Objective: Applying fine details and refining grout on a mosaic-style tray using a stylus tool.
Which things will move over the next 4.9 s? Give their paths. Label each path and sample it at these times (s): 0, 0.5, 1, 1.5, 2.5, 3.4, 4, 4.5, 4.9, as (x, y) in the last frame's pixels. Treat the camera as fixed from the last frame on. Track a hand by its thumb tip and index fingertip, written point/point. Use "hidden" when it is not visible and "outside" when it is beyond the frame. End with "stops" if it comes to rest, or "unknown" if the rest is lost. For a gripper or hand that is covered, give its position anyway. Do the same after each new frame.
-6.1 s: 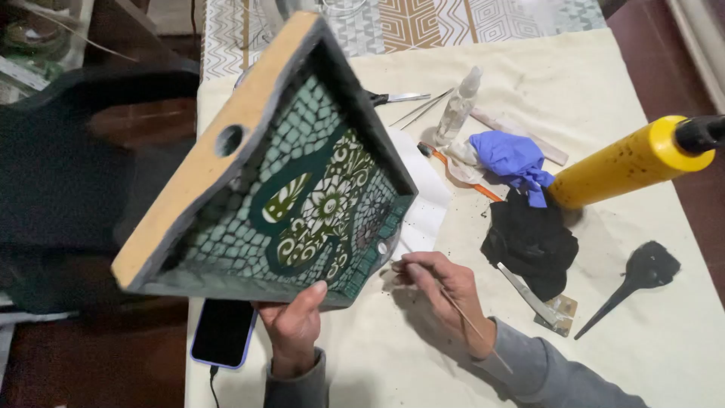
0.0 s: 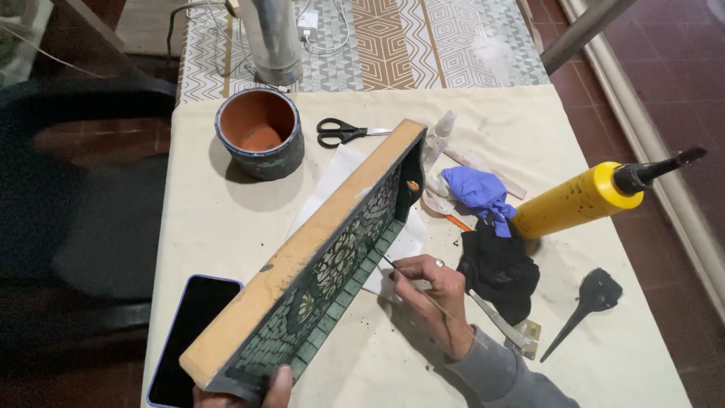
wooden tray with green mosaic: hidden hidden (309, 263) (309, 258) (317, 248) (326, 252) (319, 245) (321, 239) (308, 229)
thin wooden stylus stick: (428, 298) (434, 305) (435, 304) (437, 304) (403, 356) (396, 338) (370, 371) (365, 400) (432, 367)
right hand: (394, 281)/(396, 277) (396, 288)/(398, 286) (400, 293)/(403, 289) (399, 290)/(399, 285) (352, 331)/(362, 330) (357, 323)/(367, 325) (338, 363)/(348, 361) (326, 395)/(339, 386) (393, 359)/(395, 354)

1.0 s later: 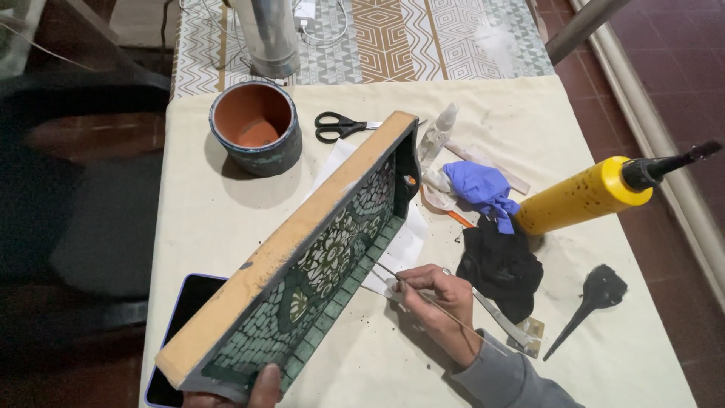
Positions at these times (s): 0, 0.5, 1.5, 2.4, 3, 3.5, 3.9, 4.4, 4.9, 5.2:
wooden tray with green mosaic: (308, 263) (308, 259) (316, 249) (325, 253) (318, 248) (320, 242) (306, 231) (286, 178) (399, 163) (427, 175)
thin wooden stylus stick: (437, 306) (439, 306) (404, 361) (397, 342) (371, 376) (366, 405) (434, 372) (465, 303) (507, 140) (523, 182)
left hand: (266, 376)/(223, 327) (268, 374)/(221, 319) (278, 382)/(239, 331) (279, 378)/(245, 332) (276, 369)/(256, 329) (276, 360)/(263, 326) (278, 368)/(247, 335) (278, 321)/(241, 286) (388, 267)/(396, 272) (417, 259)/(433, 257)
right hand: (401, 294)/(404, 290) (400, 291)/(400, 286) (352, 334)/(362, 333) (357, 326)/(367, 328) (338, 367)/(348, 365) (325, 400)/(339, 391) (394, 363)/(396, 358) (432, 290)/(430, 264) (429, 173)/(456, 110) (466, 211)/(504, 112)

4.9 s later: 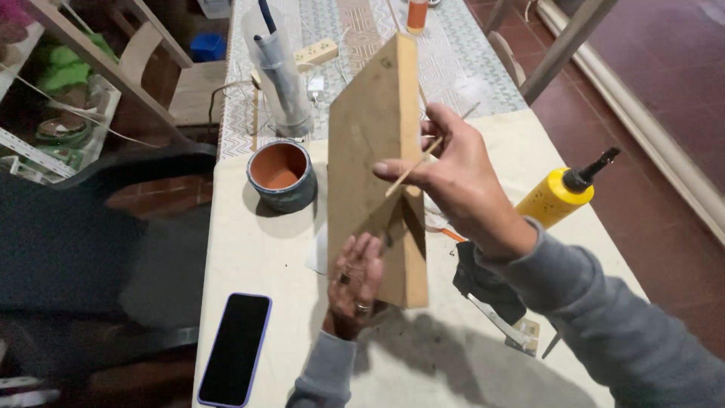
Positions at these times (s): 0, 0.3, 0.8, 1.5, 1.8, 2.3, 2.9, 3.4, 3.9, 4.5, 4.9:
wooden tray with green mosaic: (376, 176) (405, 187) (394, 188) (309, 207) (328, 213) (327, 209) stops
thin wooden stylus stick: (432, 150) (463, 182) (430, 175) (441, 236) (412, 314) (379, 351) (372, 337) (375, 343) (381, 340) (381, 345) (375, 328)
left hand: (383, 264)/(386, 264) (412, 264)/(418, 254) (374, 263)/(361, 250) (318, 308)/(262, 270) (319, 302)/(300, 268) (314, 307)/(288, 262) (311, 309)/(290, 264) stops
right hand: (382, 172)/(401, 135) (425, 206)/(444, 136) (393, 205)/(416, 126) (412, 218)/(377, 185) (386, 319)/(383, 312) (342, 341)/(349, 334) (341, 334)/(343, 329) (338, 334)/(344, 328) (347, 332)/(356, 328) (350, 337)/(357, 332) (343, 317)/(352, 320)

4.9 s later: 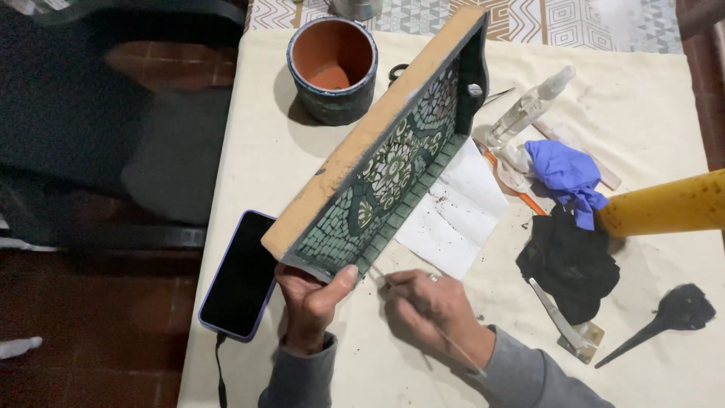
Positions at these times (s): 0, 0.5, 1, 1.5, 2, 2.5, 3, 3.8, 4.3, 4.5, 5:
thin wooden stylus stick: (427, 321) (430, 309) (428, 322) (438, 306) (435, 301) (432, 296) (438, 308) (455, 275) (447, 274) (430, 309) (429, 314)
right hand: (387, 298)/(397, 304) (394, 292)/(409, 300) (395, 310)/(395, 310) (408, 302)/(412, 301) (404, 293)/(400, 292) (404, 293)/(406, 294) (409, 302)/(413, 302) (426, 265)/(419, 261) (416, 266)/(416, 265) (392, 297)/(391, 297) (397, 301)/(398, 299)

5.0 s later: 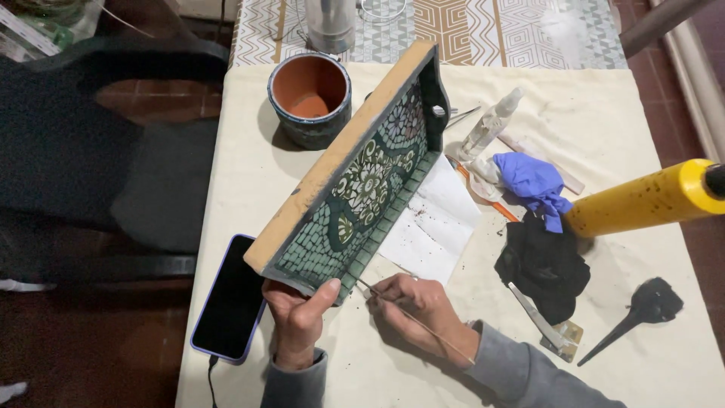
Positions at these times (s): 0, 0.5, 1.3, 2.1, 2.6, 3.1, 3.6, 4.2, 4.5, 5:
thin wooden stylus stick: (412, 318) (427, 286) (436, 263) (450, 253) (455, 252) (460, 252) (451, 248) (450, 271) (463, 244) (452, 258)
right hand: (381, 309)/(382, 307) (402, 277)/(395, 272) (411, 255)/(409, 252) (418, 245)/(416, 237) (419, 244)/(420, 241) (425, 244)/(423, 241) (418, 240)/(417, 237) (408, 260)/(409, 255) (424, 240)/(427, 234) (412, 247)/(415, 245)

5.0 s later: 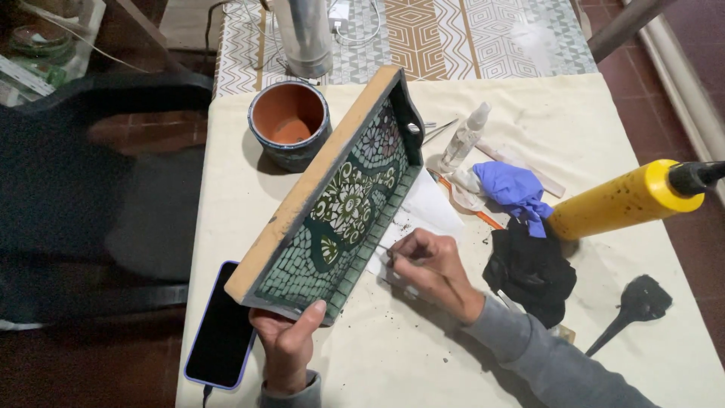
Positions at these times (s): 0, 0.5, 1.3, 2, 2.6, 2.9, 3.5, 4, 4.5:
thin wooden stylus stick: (431, 272) (453, 239) (431, 272) (449, 245) (445, 255) (438, 258) (437, 262) stops
right hand: (391, 264)/(394, 262) (411, 231)/(414, 229) (389, 260)/(395, 262) (413, 242)/(418, 237) (412, 249)/(417, 249) (406, 257)/(405, 255) (406, 261)/(410, 259) (400, 259)/(398, 257) (402, 259)/(401, 257)

